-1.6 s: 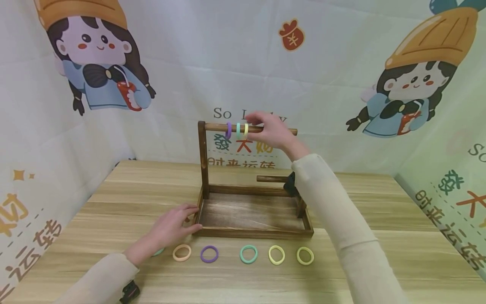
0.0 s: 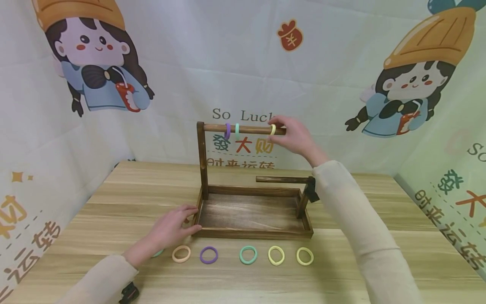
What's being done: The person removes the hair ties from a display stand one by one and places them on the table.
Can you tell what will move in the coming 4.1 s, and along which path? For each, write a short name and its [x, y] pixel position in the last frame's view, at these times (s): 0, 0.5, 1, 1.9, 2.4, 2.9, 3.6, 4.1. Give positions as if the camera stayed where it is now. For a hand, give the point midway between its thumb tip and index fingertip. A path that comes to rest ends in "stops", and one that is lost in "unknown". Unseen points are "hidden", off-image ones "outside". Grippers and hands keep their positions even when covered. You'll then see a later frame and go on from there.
yellow hair tie: [273, 131] [288, 131] [294, 132] [311, 139] [324, 153] [330, 169] [340, 200] [343, 217]
right hand: [260, 134] [274, 134] [281, 135] [298, 139] [311, 152] [317, 167] [326, 195] [329, 211]

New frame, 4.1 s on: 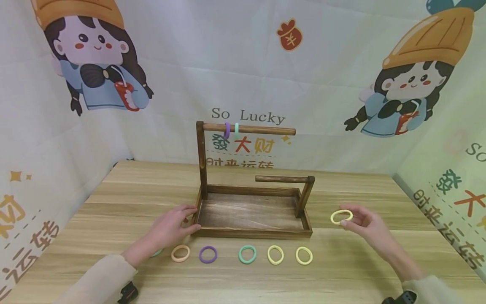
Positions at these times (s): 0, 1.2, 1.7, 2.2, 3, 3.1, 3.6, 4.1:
yellow hair tie: [342, 216] [331, 250] stops
right hand: [328, 210] [319, 232] [320, 230] [327, 214] [321, 163] [315, 159] [294, 135] [264, 126]

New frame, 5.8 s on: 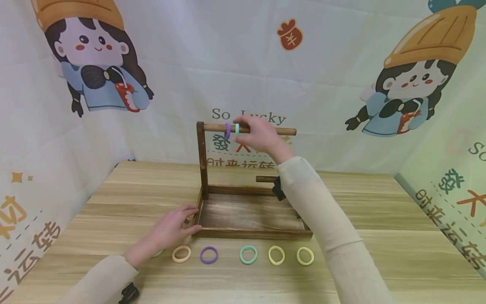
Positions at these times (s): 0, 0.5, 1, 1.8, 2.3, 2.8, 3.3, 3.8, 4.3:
mint green hair tie: [237, 130] [248, 129] [266, 130] [286, 131] [294, 132] [302, 133] [317, 138] [320, 151] [329, 165]
right hand: [229, 133] [239, 131] [255, 132] [273, 133] [281, 135] [289, 135] [303, 138] [308, 149] [316, 163]

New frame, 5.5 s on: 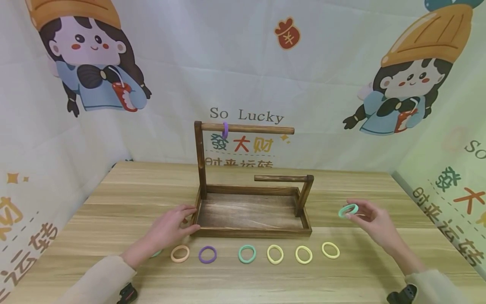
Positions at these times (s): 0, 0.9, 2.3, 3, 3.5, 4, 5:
mint green hair tie: [349, 210] [353, 238] [357, 247] stops
right hand: [334, 204] [338, 228] [338, 195] [323, 147] [297, 128] [268, 123] [224, 124]

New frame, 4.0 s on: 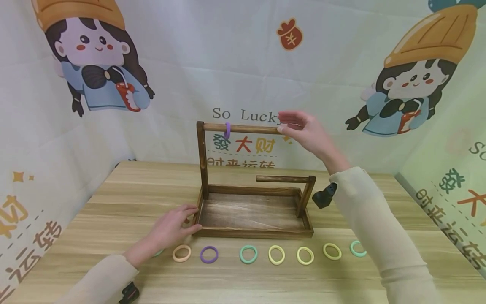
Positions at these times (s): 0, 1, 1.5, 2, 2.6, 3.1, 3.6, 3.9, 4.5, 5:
purple hair tie: [228, 130] [228, 130] [228, 130] [228, 130] [229, 130] [242, 127] [257, 126] [267, 126] [288, 127] [304, 130]
right hand: [270, 123] [227, 124] [221, 130] [220, 131] [220, 132] [231, 131] [245, 130] [255, 129] [274, 130] [290, 131]

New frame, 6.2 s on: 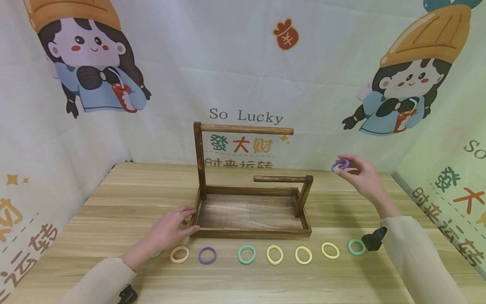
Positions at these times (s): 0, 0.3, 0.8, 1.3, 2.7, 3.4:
purple hair tie: [340, 165] [345, 177] [354, 190] [365, 200] [379, 241] [379, 246]
right hand: [325, 162] [329, 173] [337, 185] [348, 194] [362, 231] [365, 229]

